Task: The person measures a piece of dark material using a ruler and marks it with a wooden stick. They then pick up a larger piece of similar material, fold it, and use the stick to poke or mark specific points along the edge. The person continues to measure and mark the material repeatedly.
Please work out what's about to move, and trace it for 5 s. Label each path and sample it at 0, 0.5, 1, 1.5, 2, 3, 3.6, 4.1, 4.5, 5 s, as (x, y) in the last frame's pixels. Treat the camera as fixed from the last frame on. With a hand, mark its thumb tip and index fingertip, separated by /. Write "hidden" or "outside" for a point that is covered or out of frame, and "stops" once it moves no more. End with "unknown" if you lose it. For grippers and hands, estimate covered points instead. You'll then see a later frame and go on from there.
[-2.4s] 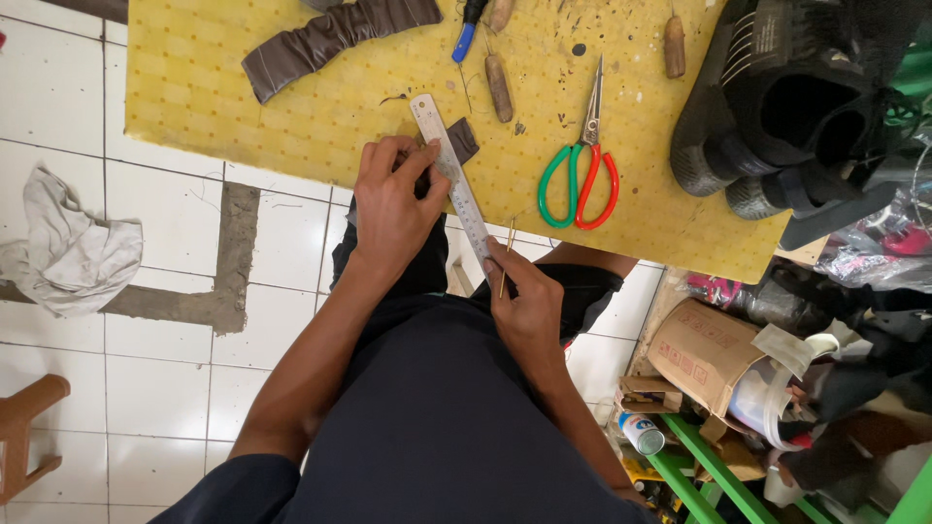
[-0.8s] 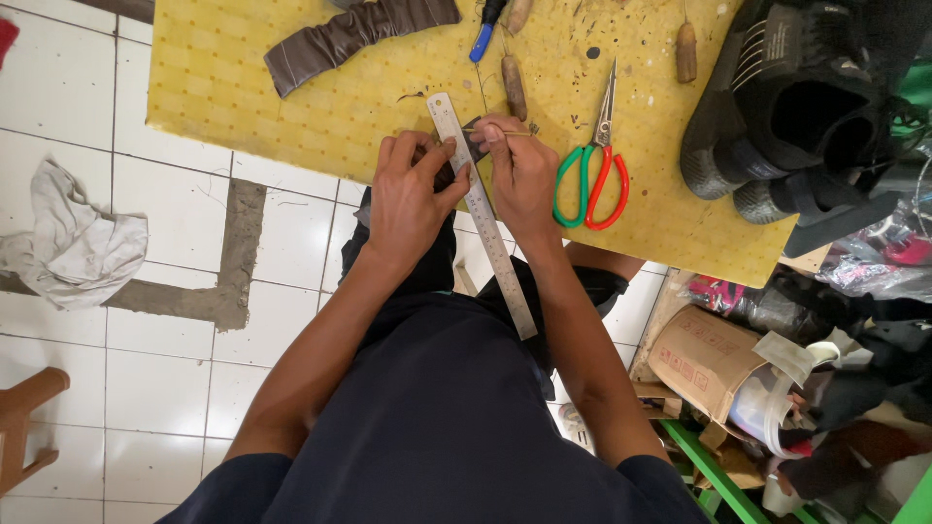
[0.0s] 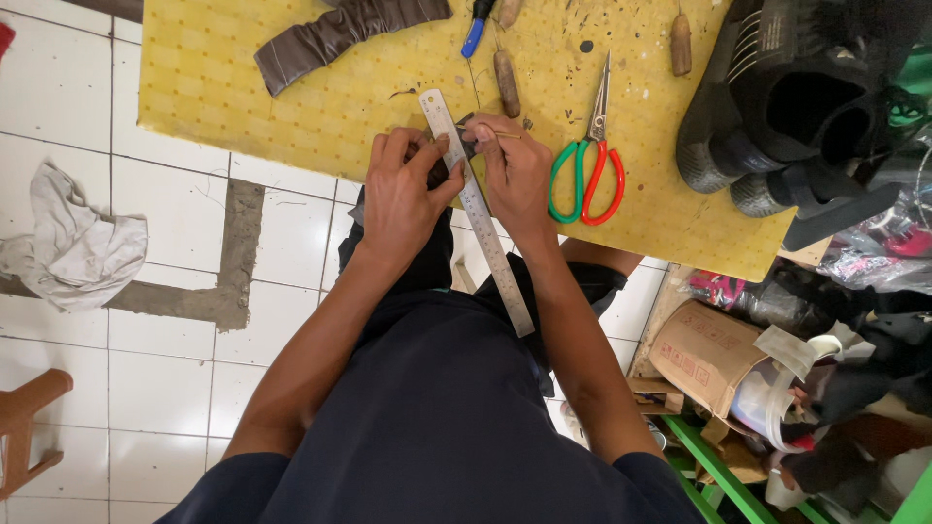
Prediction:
steel ruler: (478, 213) (478, 214) (477, 213) (478, 213) (478, 214) (588, 156) (618, 93) (653, 142) (675, 153) (649, 105)
thin wooden stick: (495, 132) (501, 148) (498, 134) (497, 132) (514, 178) (593, 241) (633, 160) (612, 222) (596, 223) (655, 198)
dark brown gathered leather strip: (438, 164) (438, 166) (438, 165) (439, 166) (442, 165) (442, 157) (443, 183) (458, 203) (470, 211) (422, 198)
left hand: (460, 161)/(448, 141) (458, 160)/(446, 142) (458, 161)/(446, 143) (458, 163)/(446, 143) (457, 163)/(447, 143) (456, 173)/(419, 119) (382, 178)/(396, 168) (391, 206)/(410, 198) (400, 212)/(294, 172) (488, 222)/(479, 208)
right hand: (484, 122)/(466, 132) (489, 133)/(475, 157) (485, 124)/(471, 139) (484, 121)/(465, 133) (503, 163)/(487, 181) (584, 233)/(602, 202) (617, 170)/(631, 140) (570, 214)/(573, 190) (543, 220)/(554, 203) (620, 185)/(657, 156)

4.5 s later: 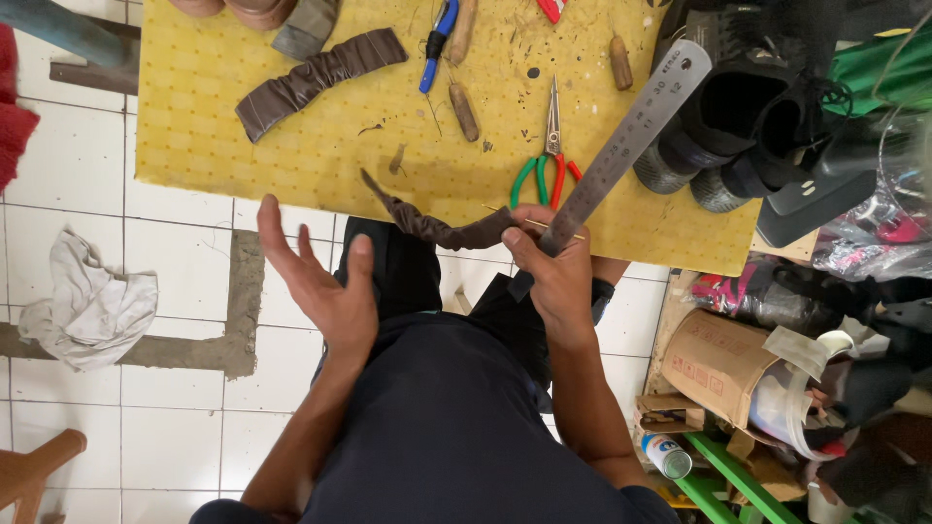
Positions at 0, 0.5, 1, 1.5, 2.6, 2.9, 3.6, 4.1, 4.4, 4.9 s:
steel ruler: (616, 157) (587, 117) (587, 103) (585, 125) (585, 125) (585, 125) (585, 125) (585, 125) (586, 125) (593, 129)
thin wooden stick: (555, 229) (606, 201) (604, 147) (500, 202) (493, 203) (505, 201) (488, 215) (496, 216) (604, 204) (612, 238)
dark brown gathered leather strip: (437, 229) (390, 221) (387, 192) (384, 192) (384, 193) (383, 189) (382, 191) (382, 192) (386, 201) (389, 203)
left hand: (366, 233)/(265, 203) (454, 238)/(444, 226) (444, 208)/(437, 196) (446, 205)/(436, 199) (446, 204)/(436, 199) (444, 200)/(437, 190) (440, 208)/(436, 191) (439, 206)/(436, 189) (440, 196)/(433, 182) (431, 195)/(422, 183)
right hand: (505, 231)/(514, 214) (573, 192)/(603, 162) (583, 160)/(610, 122) (487, 193)/(470, 196) (479, 192)/(464, 197) (497, 190)/(476, 194) (473, 205)/(463, 220) (485, 206)/(475, 228) (579, 206)/(595, 182) (587, 245)/(606, 211)

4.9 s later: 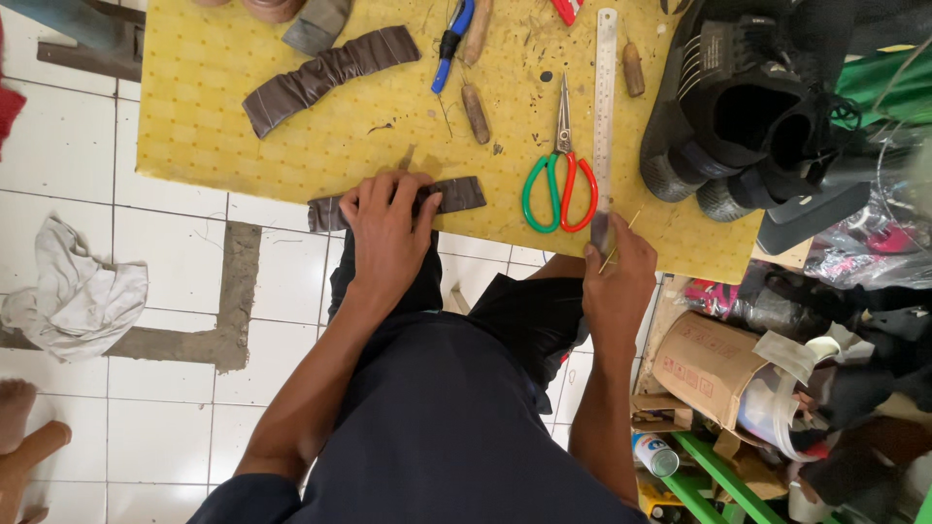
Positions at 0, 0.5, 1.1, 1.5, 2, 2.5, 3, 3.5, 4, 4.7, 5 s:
steel ruler: (603, 134) (603, 133) (638, 143) (477, 199) (469, 189) (469, 188) (469, 190) (468, 190) (469, 190) stops
thin wooden stick: (617, 243) (620, 255) (677, 320) (557, 312) hidden hidden hidden hidden hidden hidden hidden
left hand: (439, 196)/(430, 183) (439, 201)/(452, 186) (448, 206)/(448, 194) (445, 206)/(445, 192) (446, 207)/(451, 170) (457, 206)/(450, 171) (456, 207)/(452, 170) (469, 224)/(451, 172) (478, 230)/(450, 174) stops
right hand: (592, 250)/(613, 216) (592, 254)/(616, 228) (656, 290)/(652, 282) (538, 291)/(527, 285) (516, 287)/(505, 294) (517, 293)/(503, 302) (516, 296)/(504, 310) (517, 294)/(504, 306) (512, 294)/(498, 310) (509, 294)/(498, 310) (520, 295)/(515, 283)

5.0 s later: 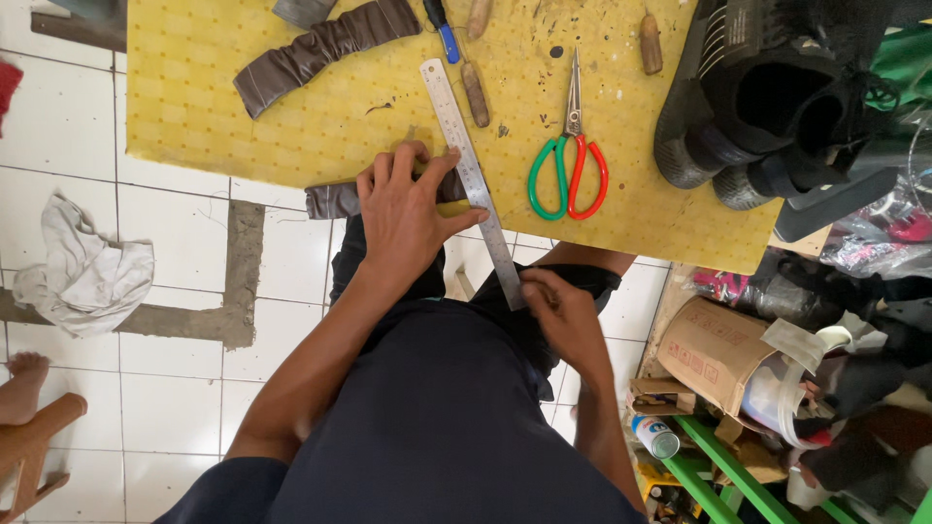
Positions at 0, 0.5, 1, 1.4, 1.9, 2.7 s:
thin wooden stick: hidden (519, 194) (490, 174) (494, 182) (491, 195) (487, 188)
right hand: (524, 285)/(519, 273) (507, 183)/(496, 193) (478, 166)/(471, 173) (476, 172)/(470, 181) (477, 187)/(474, 193) (474, 180)/(469, 186)

